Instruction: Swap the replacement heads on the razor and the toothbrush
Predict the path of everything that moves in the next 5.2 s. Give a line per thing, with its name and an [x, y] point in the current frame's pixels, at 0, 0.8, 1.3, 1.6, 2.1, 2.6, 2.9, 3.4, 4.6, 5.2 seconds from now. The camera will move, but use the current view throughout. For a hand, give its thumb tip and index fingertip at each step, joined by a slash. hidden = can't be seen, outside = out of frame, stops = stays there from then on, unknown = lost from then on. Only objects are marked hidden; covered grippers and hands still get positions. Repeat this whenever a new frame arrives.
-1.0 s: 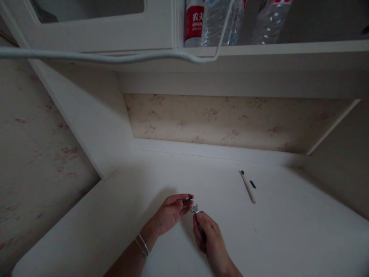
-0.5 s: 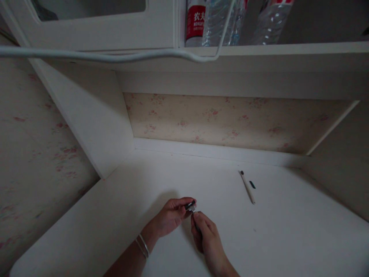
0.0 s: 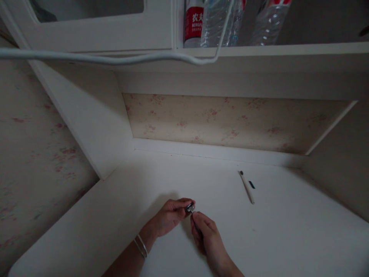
black and silver razor handle: [197, 228] [197, 229] [197, 228] [197, 228] [199, 227] [199, 228] [198, 226] [200, 230] [239, 183] [239, 180]
dark razor cartridge head: [190, 208] [189, 210] [189, 209] [189, 207] [189, 206] [189, 206] [189, 204] [191, 202] [230, 172] [232, 171]
left hand: [185, 213]/[190, 204] [187, 216]/[192, 209] [187, 214]/[193, 208] [185, 212]/[191, 204] [185, 209]/[191, 202] [187, 209]/[192, 203] [185, 209]/[190, 201] [190, 205]/[190, 201] stops
right hand: [193, 212]/[195, 227] [193, 212]/[191, 227] [195, 211]/[188, 223] [193, 212]/[190, 224] [191, 216]/[189, 223] [190, 215]/[188, 223] [188, 220]/[187, 223] [193, 211]/[188, 215] [234, 183]/[233, 183] [233, 179]/[237, 179]

